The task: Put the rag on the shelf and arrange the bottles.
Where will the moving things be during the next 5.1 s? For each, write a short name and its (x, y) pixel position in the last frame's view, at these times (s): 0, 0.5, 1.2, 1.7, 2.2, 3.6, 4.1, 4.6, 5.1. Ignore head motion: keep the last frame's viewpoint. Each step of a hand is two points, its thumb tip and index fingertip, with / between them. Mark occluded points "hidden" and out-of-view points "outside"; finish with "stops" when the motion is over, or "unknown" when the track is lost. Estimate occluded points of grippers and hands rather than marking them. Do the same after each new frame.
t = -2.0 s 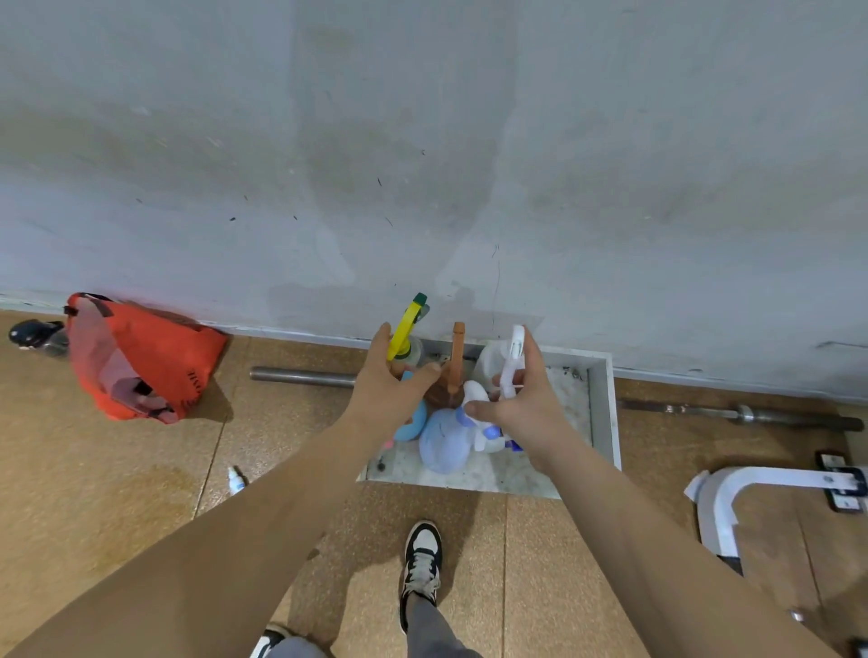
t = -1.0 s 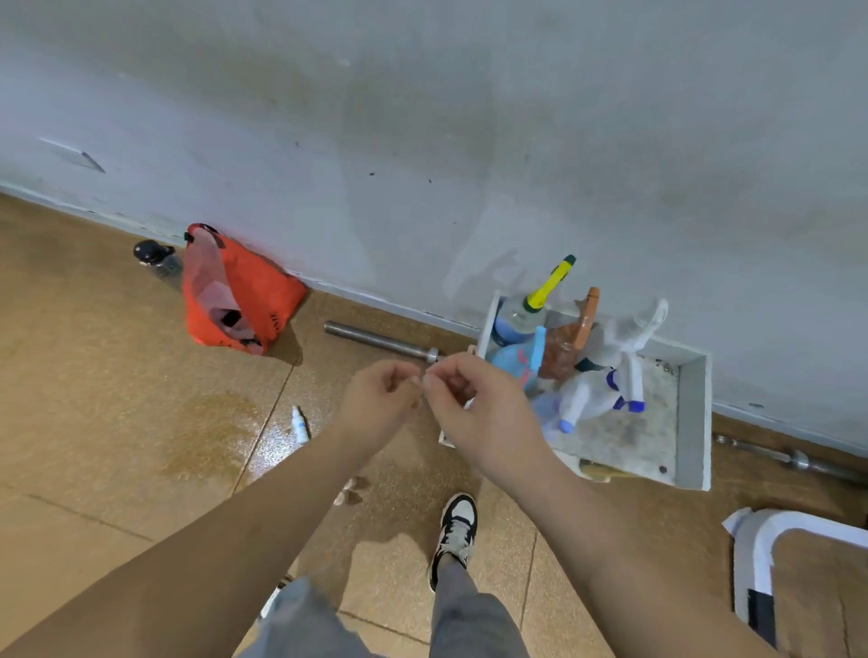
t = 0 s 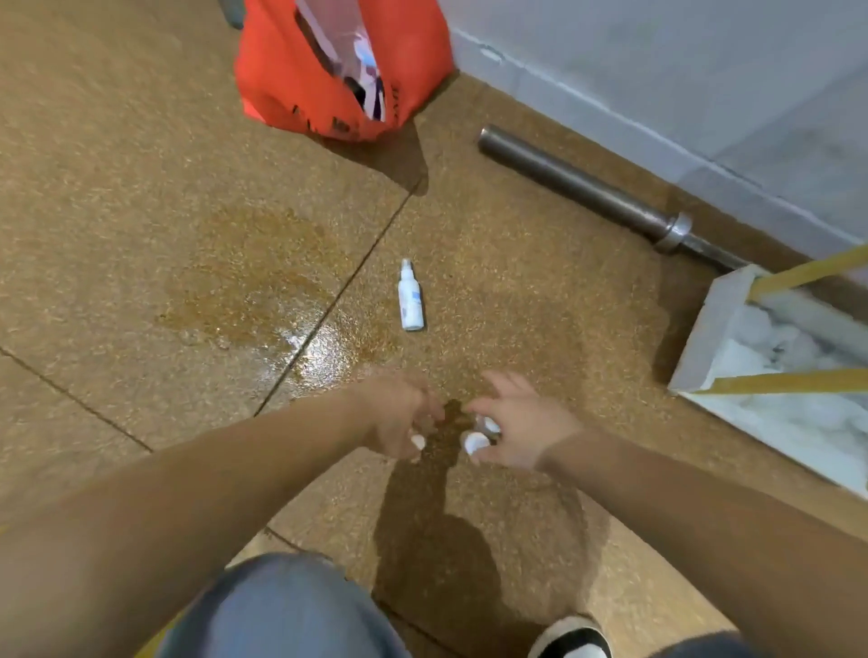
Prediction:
small white bottle with blue label: (410, 298) (410, 298) (413, 304) (448, 330) (479, 290) hidden hidden hidden hidden
small white bottle with blue and red label: (475, 442) (460, 426) (396, 301) (423, 337) (466, 326) hidden hidden hidden hidden
small clear bottle with purple label: (418, 441) (442, 412) (367, 336) (401, 352) (438, 357) hidden hidden hidden hidden
slim white mist bottle: (490, 425) (482, 397) (472, 362) (492, 371) (506, 356) hidden hidden hidden hidden
left hand: (418, 455)/(440, 422) (447, 423)/(446, 426) (409, 291)/(400, 286) (440, 327)/(438, 294) (483, 321)/(492, 300) unknown
right hand: (473, 454)/(464, 406) (461, 385)/(464, 398) (472, 319)/(475, 331) (490, 321)/(486, 334) (474, 309)/(464, 294) unknown

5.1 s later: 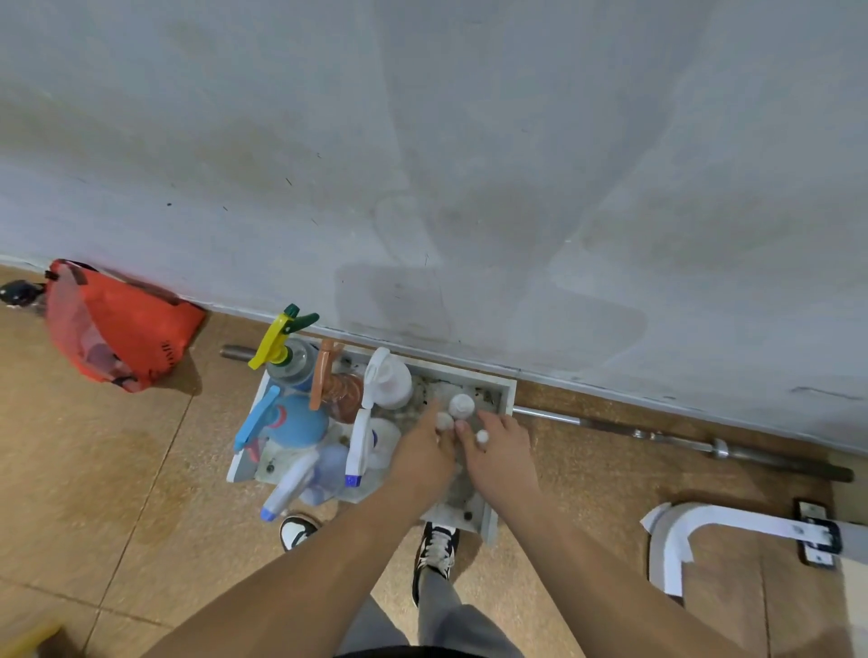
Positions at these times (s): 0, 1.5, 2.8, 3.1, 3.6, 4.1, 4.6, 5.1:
orange spray bottle: (339, 391) (339, 391) (331, 380) (337, 383) (340, 381) (340, 381) (345, 379) (351, 378)
small clear bottle with purple label: (443, 425) hidden hidden hidden hidden hidden (432, 456) (432, 456)
left hand: (450, 425)/(441, 397) (260, 387)/(275, 380) (277, 329)/(265, 312) (266, 333)/(248, 309) (252, 343)/(260, 339) (250, 356)/(273, 328) (330, 380)/(337, 387) (322, 398)/(332, 398)
right hand: (461, 421)/(470, 420) (350, 366)/(341, 372) (309, 366)/(293, 364) (307, 367)/(307, 366) (311, 369)/(305, 367) (303, 355)/(304, 331) (386, 341)/(398, 352) (385, 370)/(378, 367)

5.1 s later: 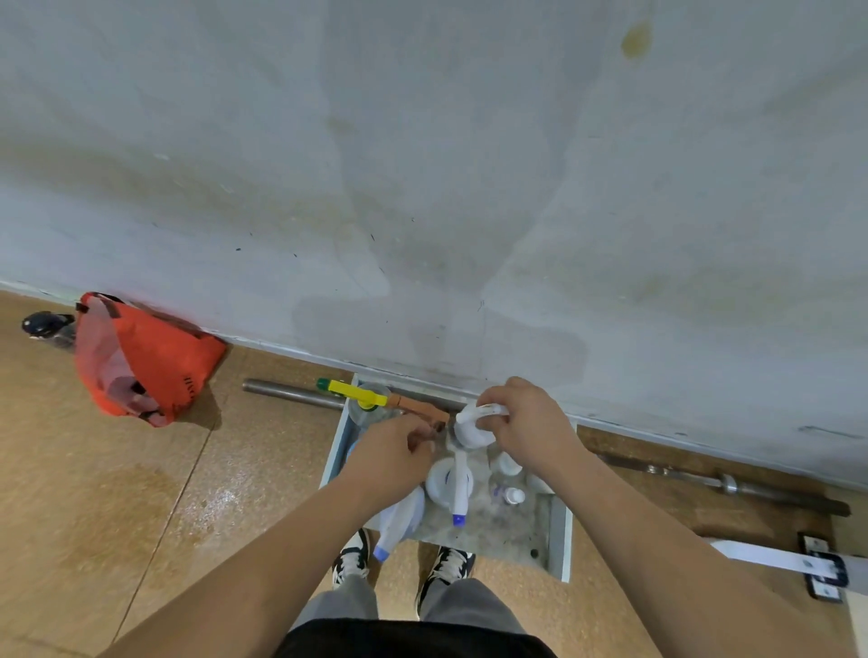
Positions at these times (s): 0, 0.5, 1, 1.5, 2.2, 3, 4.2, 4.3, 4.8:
blue spray bottle with pink nozzle: hidden hidden (366, 457) (350, 461) (348, 476) (351, 464) (360, 461) stops
lavender spray bottle with white head: (399, 518) (399, 518) (394, 514) (393, 507) (390, 504) (390, 475) (416, 488) stops
white spray bottle with dark blue nozzle: (452, 483) (452, 483) (452, 483) (452, 483) (452, 483) (452, 483) (460, 491) (463, 492) (484, 495)
left hand: (427, 441)/(433, 441) (379, 441)/(389, 435) (372, 474)/(366, 446) (325, 446)/(350, 426) (323, 457)/(363, 436) (310, 448)/(359, 433) (403, 491)/(417, 481) (429, 500)/(442, 488) (487, 491)/(471, 480)
right hand: (484, 416)/(476, 412) (465, 421)/(467, 392) (374, 514)/(404, 492) (385, 508)/(398, 489) (375, 538)/(385, 514) (392, 494)/(392, 479) (462, 496)/(479, 495) (468, 487)/(475, 490) (530, 504)/(513, 507)

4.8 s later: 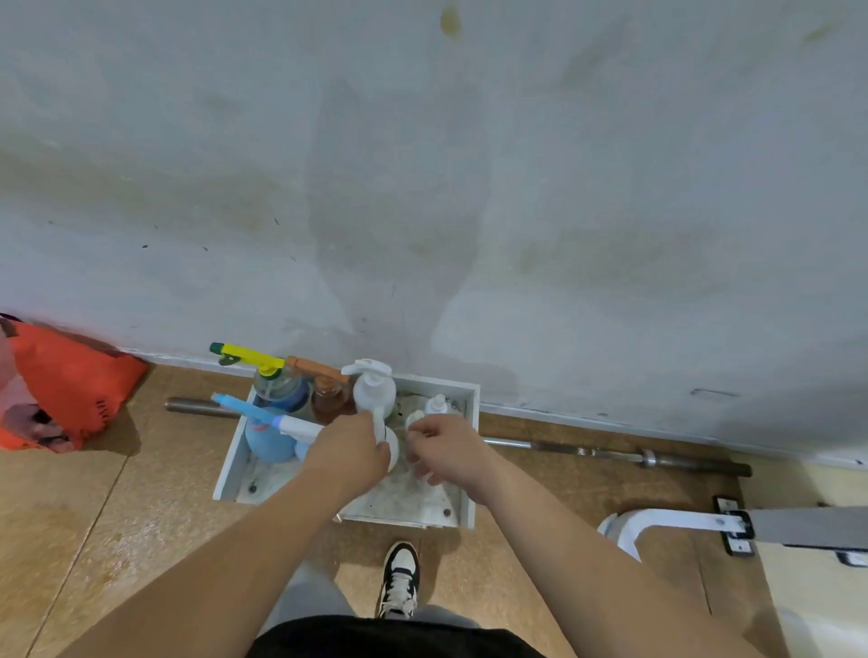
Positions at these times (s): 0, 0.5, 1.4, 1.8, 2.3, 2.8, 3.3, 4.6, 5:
white spray bottle with dark blue nozzle: (384, 445) (386, 458) (360, 447) (368, 443) (378, 438) (389, 433) stops
small white bottle with blue label: (437, 407) (437, 407) (437, 407) (437, 408) (465, 394) (484, 387) (463, 388) (436, 398) (436, 398)
small white bottle with blue and red label: (417, 427) (417, 427) (417, 427) (417, 427) (424, 412) (431, 395) (424, 390) (413, 394) (413, 394)
slim white mist bottle: (456, 436) (456, 436) (456, 436) (456, 436) (456, 436) (456, 436) (456, 436) (456, 438) (472, 449)
left hand: (383, 437)/(371, 432) (368, 432)/(382, 419) (326, 419)/(335, 402) (402, 394)/(407, 397) (419, 408)/(427, 404) (426, 361)/(422, 364) (428, 357)/(420, 358) (412, 457)/(418, 445) (417, 446)/(422, 444)
right hand: (418, 438)/(405, 446) (388, 447)/(383, 429) (363, 442)/(367, 426) (439, 397)/(441, 375) (482, 357)/(497, 372) (508, 347)/(516, 361) (476, 355)/(482, 365) (469, 430)/(460, 416) (501, 427)/(503, 416)

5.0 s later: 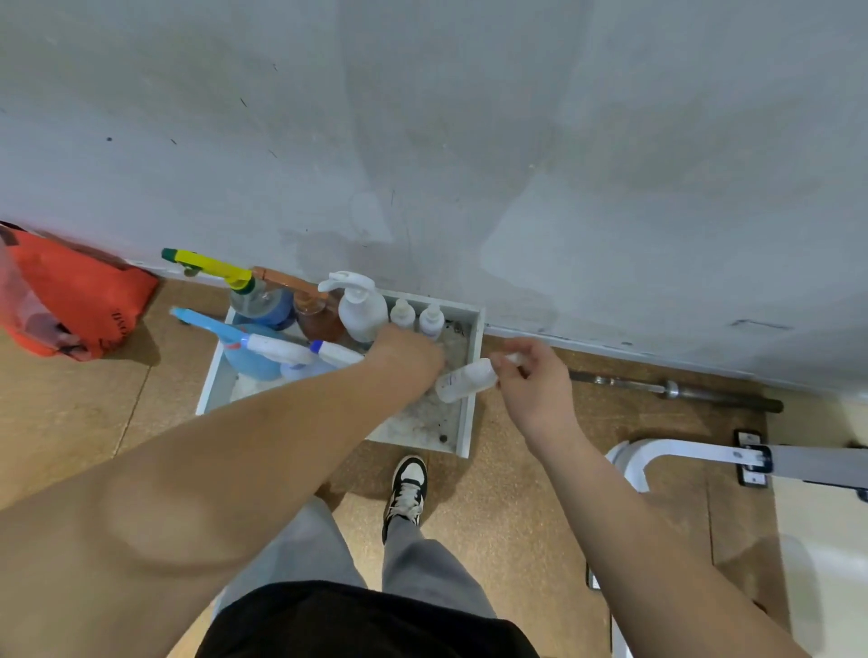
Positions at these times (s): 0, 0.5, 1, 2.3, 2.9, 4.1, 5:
small clear bottle with purple label: hidden (444, 354) (425, 367) hidden (411, 398) (409, 392) (406, 386)
slim white mist bottle: (469, 379) (490, 392) (480, 380) (438, 387) (434, 390) stops
left hand: (405, 374)/(411, 372) (438, 296)/(396, 337) (410, 304)/(382, 323) (408, 380)/(392, 374) (397, 377)/(397, 378) (411, 377)/(400, 370) (398, 384)/(391, 370)
right hand: (500, 357)/(503, 345) (513, 350)/(515, 339) (477, 305)/(497, 337) (436, 387)/(429, 368) (432, 390)/(424, 373) (436, 396)/(428, 367) (437, 395)/(424, 372)

